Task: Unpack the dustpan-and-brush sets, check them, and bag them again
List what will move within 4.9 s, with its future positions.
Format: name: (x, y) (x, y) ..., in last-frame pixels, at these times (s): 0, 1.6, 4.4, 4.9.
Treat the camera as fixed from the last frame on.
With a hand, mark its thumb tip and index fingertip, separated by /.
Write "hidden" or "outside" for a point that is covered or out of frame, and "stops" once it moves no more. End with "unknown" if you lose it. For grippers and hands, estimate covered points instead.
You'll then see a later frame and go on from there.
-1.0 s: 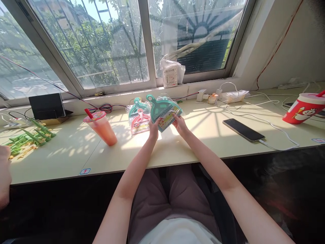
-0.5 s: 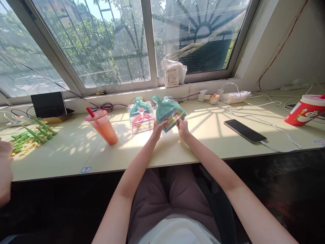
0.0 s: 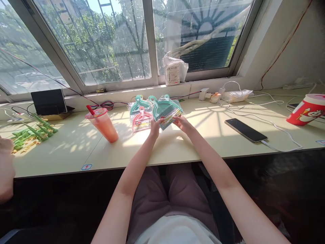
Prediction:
bagged teal dustpan-and-brush set: (167, 113) (161, 112) (171, 115) (198, 113)
left hand: (164, 118)/(163, 115) (155, 120)/(154, 118) unknown
right hand: (172, 117)/(173, 114) (180, 117)/(175, 114) (178, 121)/(182, 114) (205, 116)/(211, 109)

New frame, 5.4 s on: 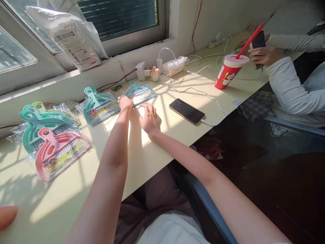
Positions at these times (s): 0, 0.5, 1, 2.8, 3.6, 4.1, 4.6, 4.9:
bagged teal dustpan-and-brush set: (140, 94) (140, 89) (138, 87) (131, 100) stops
teal dustpan: (100, 108) (100, 108) (100, 108) (112, 115) (106, 116) (119, 108) (119, 107) (116, 105)
small teal brush: (100, 108) (100, 108) (100, 108) (112, 114) (106, 116) (118, 109) (119, 107) (115, 105)
yellow printed label card: (103, 111) (103, 111) (103, 111) (116, 122) (111, 125) (121, 118) (121, 117) (118, 117)
clear plastic bag: (100, 109) (100, 109) (100, 109) (104, 119) (81, 129) (42, 146) outside outside
left hand: (131, 101)/(127, 99) (134, 97)/(133, 98) (135, 92)/(135, 95) (93, 124)/(100, 123) (88, 134)/(93, 125) unknown
right hand: (144, 117)/(140, 106) (144, 118)/(138, 112) (144, 119)/(138, 114) (126, 111)/(124, 109) (116, 121)/(118, 120) (126, 115)/(127, 111) stops

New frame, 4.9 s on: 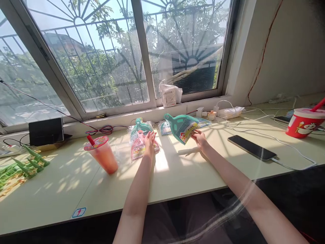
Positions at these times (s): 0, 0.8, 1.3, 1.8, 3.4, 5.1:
teal dustpan: (182, 127) (167, 133) (177, 135) (176, 133) (178, 152) (179, 153)
small teal brush: (182, 126) (168, 134) (178, 135) (177, 133) (207, 148) hidden
yellow printed label card: (189, 131) (220, 130) (223, 137) (223, 137) (220, 133) (220, 135)
clear plastic bag: (136, 138) (120, 158) stops
left hand: (151, 132)/(151, 130) (158, 131)/(160, 132) (174, 134)/(173, 132) (177, 137)/(174, 132) (167, 139)/(168, 142) (170, 141)/(169, 146)
right hand: (191, 133)/(194, 131) (221, 127)/(216, 133) (182, 129)/(183, 129) (175, 136)/(177, 134) (214, 132)/(217, 132) unknown

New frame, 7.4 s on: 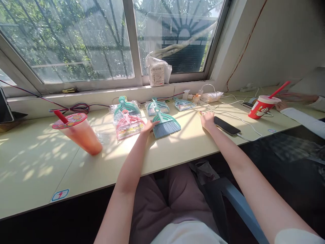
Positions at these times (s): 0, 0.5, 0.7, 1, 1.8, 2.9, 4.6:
teal dustpan: (165, 124) (164, 124) (164, 124) (163, 122) (161, 113) (166, 114) (164, 112)
small teal brush: (165, 123) (165, 124) (164, 123) (163, 121) (161, 113) (167, 114) (164, 112)
yellow printed label card: (202, 114) (194, 107) (178, 103) (168, 122) (166, 116) (172, 115) (170, 115)
clear plastic bag: (104, 139) (104, 139) (104, 139) (104, 139) (104, 139) (132, 118) (154, 103)
right hand: (204, 120)/(203, 121) (196, 113)/(195, 113) (186, 108)/(185, 108) (174, 124)/(171, 126) (167, 118)/(167, 117) (172, 119)/(173, 115) (168, 119)/(169, 116)

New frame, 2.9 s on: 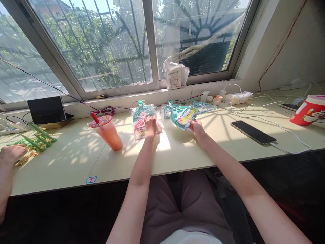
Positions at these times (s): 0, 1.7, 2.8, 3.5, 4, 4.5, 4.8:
teal dustpan: (182, 116) (179, 114) (180, 111) (185, 110) (186, 107) (193, 109) (197, 109)
small teal brush: (182, 115) (179, 113) (181, 111) (185, 109) (186, 106) (193, 109) (197, 108)
yellow printed label card: (187, 117) (185, 117) (185, 114) (189, 116) (189, 115) (195, 116) (198, 115)
clear plastic bag: (148, 119) (169, 105) (174, 102) (184, 107) (187, 106) (194, 109) (198, 109)
left hand: (153, 121)/(158, 118) (153, 108)/(150, 106) (161, 109)/(164, 107) (183, 116)/(180, 114) (184, 117)/(180, 115) (184, 115)/(184, 119) (185, 116)/(185, 119)
right hand: (188, 120)/(188, 117) (183, 121)/(184, 118) (183, 119)/(186, 117) (186, 117)/(190, 116) (191, 114)/(192, 114) (197, 112)/(199, 114) (201, 112)/(204, 114)

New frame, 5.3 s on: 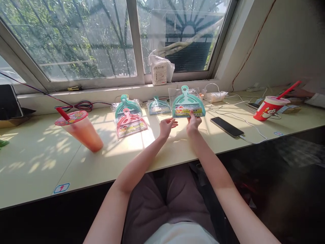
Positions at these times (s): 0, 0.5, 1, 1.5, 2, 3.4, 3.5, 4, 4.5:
teal dustpan: (187, 105) (190, 103) (173, 110) (172, 108) (167, 110) (172, 118) (173, 119) (174, 118) (176, 117)
small teal brush: (187, 104) (190, 103) (173, 109) (172, 108) (167, 109) (172, 117) (173, 118) (174, 117) (177, 116)
yellow printed label card: (188, 111) (192, 110) (176, 118) (175, 115) (171, 115) (174, 122) (174, 123) (176, 122) (178, 120)
clear plastic bag: (187, 104) (190, 103) (173, 110) (172, 108) (167, 110) (172, 118) (173, 119) (174, 118) (176, 117)
left hand: (177, 118)/(175, 119) (183, 126)/(180, 129) (172, 118)/(165, 113) (170, 116)/(164, 111) (167, 116)/(162, 113) (168, 122)/(166, 122) (169, 124)/(166, 124) (170, 130)/(168, 123) (174, 126)/(166, 113)
right hand: (191, 108)/(193, 111) (193, 110)/(196, 111) (177, 113)/(180, 113) (178, 112)/(180, 111) (180, 109)/(178, 114) (185, 117)/(184, 119) (186, 117)/(185, 118) (185, 119)/(185, 118) (186, 120)/(188, 118)

